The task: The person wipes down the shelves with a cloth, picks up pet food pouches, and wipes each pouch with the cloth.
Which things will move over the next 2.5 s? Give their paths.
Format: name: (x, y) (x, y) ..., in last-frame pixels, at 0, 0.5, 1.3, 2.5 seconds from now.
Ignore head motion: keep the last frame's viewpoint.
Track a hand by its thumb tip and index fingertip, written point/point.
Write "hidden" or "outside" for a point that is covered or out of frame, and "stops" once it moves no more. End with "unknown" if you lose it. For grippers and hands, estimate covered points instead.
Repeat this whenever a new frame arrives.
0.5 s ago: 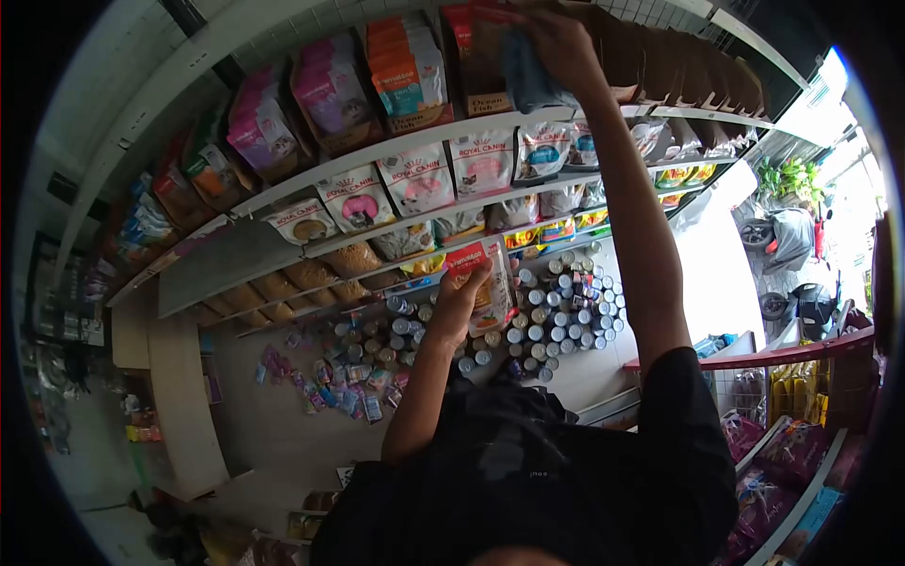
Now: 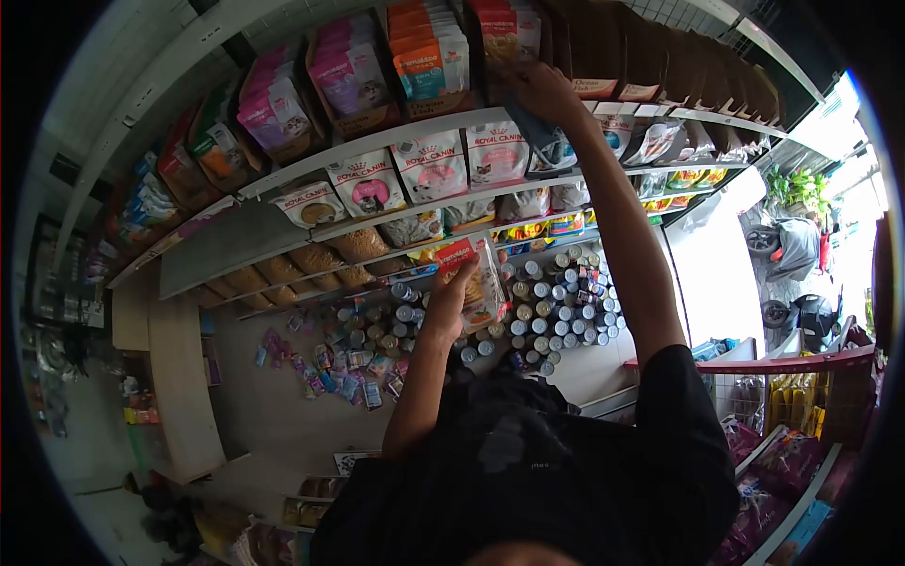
blue-grey cloth: (532, 122) (561, 279) (553, 328) (562, 302)
red and white pet food pouches: (474, 283) (504, 299) (522, 333) (530, 294)
left hand: (478, 259)/(487, 249) (494, 282)/(502, 283) (529, 301)/(530, 317) (552, 308)/(552, 289)
right hand: (506, 84)/(510, 78) (565, 261)/(560, 248) (555, 291)/(550, 301) (594, 278)/(579, 277)

